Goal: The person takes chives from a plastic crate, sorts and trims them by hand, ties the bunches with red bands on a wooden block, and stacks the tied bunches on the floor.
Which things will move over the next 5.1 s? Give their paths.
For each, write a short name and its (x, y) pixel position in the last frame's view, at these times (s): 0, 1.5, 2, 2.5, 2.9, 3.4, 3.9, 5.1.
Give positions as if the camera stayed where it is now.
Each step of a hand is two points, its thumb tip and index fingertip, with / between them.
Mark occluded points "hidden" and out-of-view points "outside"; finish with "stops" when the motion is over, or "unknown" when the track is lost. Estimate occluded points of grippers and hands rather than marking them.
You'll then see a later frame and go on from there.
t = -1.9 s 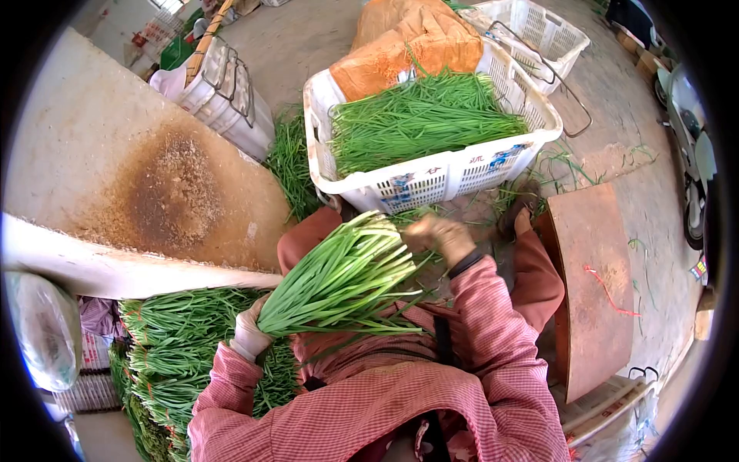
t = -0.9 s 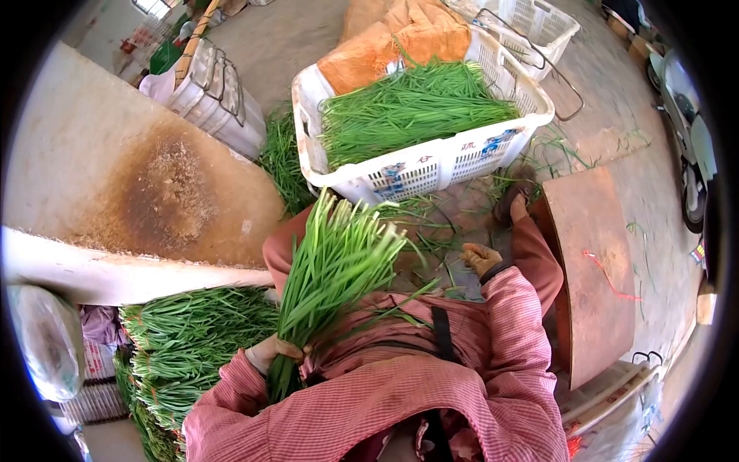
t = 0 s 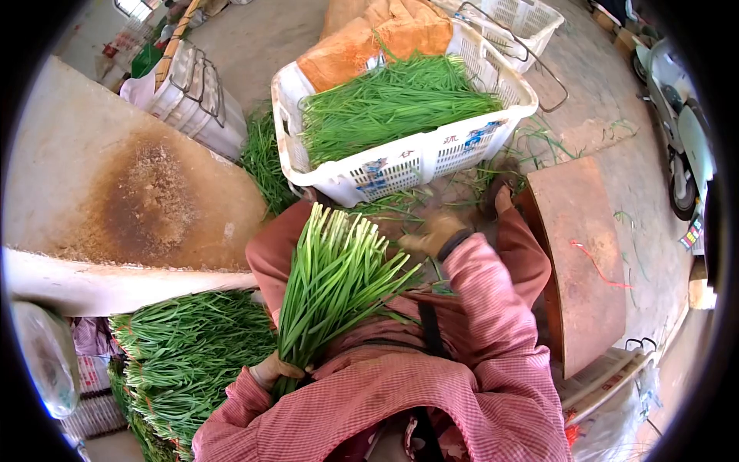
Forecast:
bunch of green chives: (329, 285) (355, 283) (354, 276) (365, 285) (364, 283) (360, 283) stops
left hand: (304, 376)/(311, 359) (291, 307)/(279, 243) (344, 325)/(353, 301) (338, 329)/(351, 299) (340, 335)/(353, 307) (334, 327)/(346, 310) (327, 328)/(341, 306) (344, 350)/(350, 308)
right hand: (408, 239)/(428, 217) (360, 205)/(330, 225) (366, 260)/(362, 218) (414, 183)/(421, 151) (422, 179)/(413, 175) (399, 241)/(390, 235) (500, 146)/(496, 144) (486, 198)/(476, 207)

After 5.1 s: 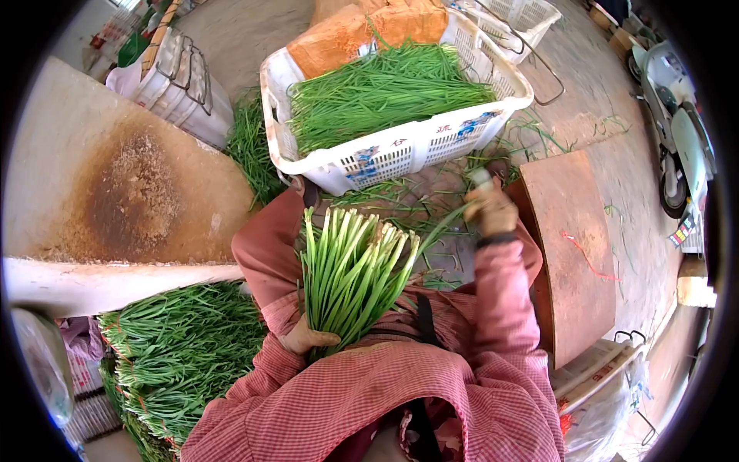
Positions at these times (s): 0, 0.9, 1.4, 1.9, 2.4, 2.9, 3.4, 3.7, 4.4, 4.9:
bunch of green chives: (352, 281) (363, 273) (376, 274) (358, 303) (502, 133) (434, 155) (442, 165) (453, 169) (444, 167) (471, 256)
left hand: (338, 344)/(343, 300) (338, 280)/(326, 203) (371, 306)/(390, 278) (406, 288)/(402, 240) (260, 207)/(250, 165) (414, 228)/(400, 205) (432, 217)/(425, 192) (448, 218)/(439, 210) (440, 279)/(451, 255) (343, 180)/(408, 175)
right hand: (481, 189)/(470, 198) (380, 207)/(345, 222) (403, 248)/(400, 207) (390, 238)/(391, 203) unknown

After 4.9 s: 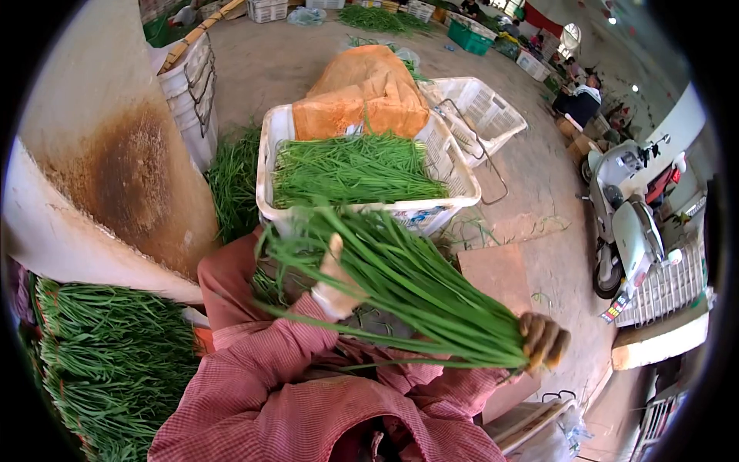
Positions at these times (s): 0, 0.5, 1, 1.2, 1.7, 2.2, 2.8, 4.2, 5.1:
bunch of green chives: (421, 295) (420, 315) (315, 246) (262, 216) (229, 196) (267, 276) (281, 314) (267, 345) (330, 291)
left hand: (336, 231)/(378, 239) (286, 241)/(297, 161) (322, 242)/(330, 230) (270, 212)/(280, 198) (267, 255)/(264, 219) (240, 357)/(263, 327) (265, 394)/(285, 368) (223, 352)/(233, 329) (312, 350)/(319, 328)
right hand: (549, 368)/(551, 362) (499, 307)/(514, 278) (318, 246)/(347, 181) (286, 263)/(299, 175) (225, 213)/(238, 179) (333, 199)/(318, 194) (381, 260)/(387, 243) (365, 313)/(372, 302) (335, 309)/(325, 291)

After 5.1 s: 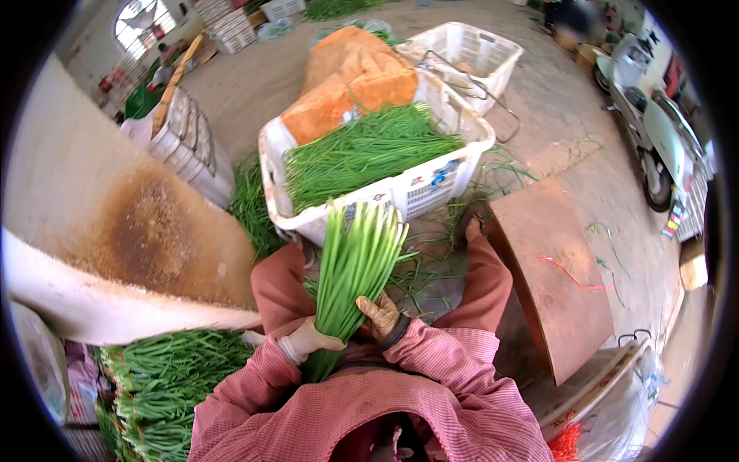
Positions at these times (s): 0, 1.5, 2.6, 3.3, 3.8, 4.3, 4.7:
bunch of green chives: (350, 283) (421, 281) (575, 292) (534, 310) (556, 243) stops
bunch of green chives: hidden hidden hidden hidden hidden (430, 144) (401, 130)
left hand: (343, 346)/(349, 322) (402, 332)/(402, 302) (555, 336)/(552, 284) (313, 190)/(306, 177) (434, 159)/(421, 124) (431, 155)/(421, 136) (399, 138)/(387, 132)
right hand: (357, 301)/(347, 283) (412, 306)/(420, 284) (576, 275)/(577, 269) (558, 212)/(588, 206) (454, 199)/(472, 178) (446, 212)/(454, 189) (442, 150)/(467, 133)

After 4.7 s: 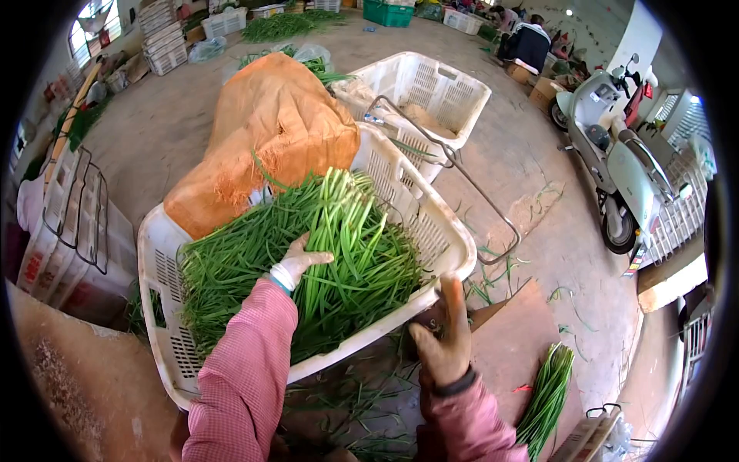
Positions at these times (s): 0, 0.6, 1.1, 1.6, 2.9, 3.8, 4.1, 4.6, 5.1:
bunch of green chives: (333, 237) (281, 321) (358, 351) (345, 333) (335, 345) (330, 319) (321, 320) (272, 408) hidden
left hand: (330, 257)/(312, 234) (309, 304)/(320, 275) (397, 298)/(384, 275) (348, 284)/(350, 267) (359, 249)/(367, 220) (331, 292)/(336, 291) (318, 289)/(322, 292) (163, 294)/(155, 274) unknown
right hand: (409, 328)/(449, 282) (272, 338)/(269, 305) (338, 356)/(352, 337) (340, 346)/(359, 322) (326, 371)/(320, 325) (353, 306)/(377, 267) (324, 303)/(358, 255) (405, 368)/(455, 259) unknown

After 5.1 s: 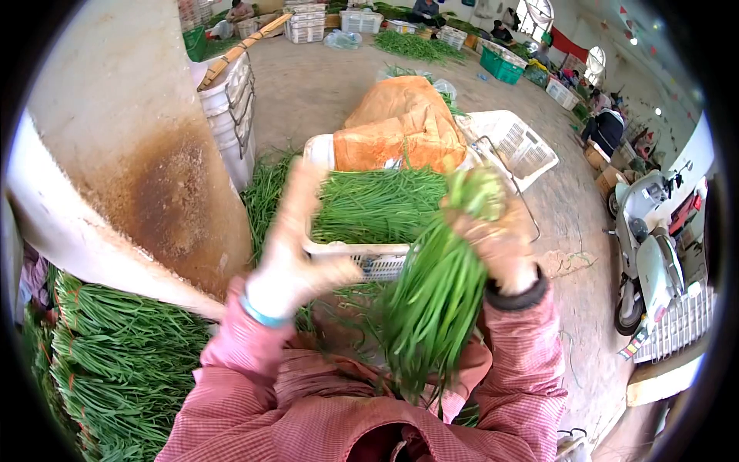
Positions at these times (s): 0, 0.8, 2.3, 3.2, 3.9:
bunch of green chives: (441, 283) (276, 237) (301, 359) (298, 355) (287, 357)
left hand: (357, 266)/(304, 164) (272, 256)/(281, 225) (272, 423)/(286, 409) (249, 400)/(251, 368) (227, 383)/(245, 357)
right hand: (493, 177)/(482, 172) (273, 261)/(288, 215) (364, 322)/(353, 314) (367, 344)/(359, 336) (393, 346)/(407, 323)

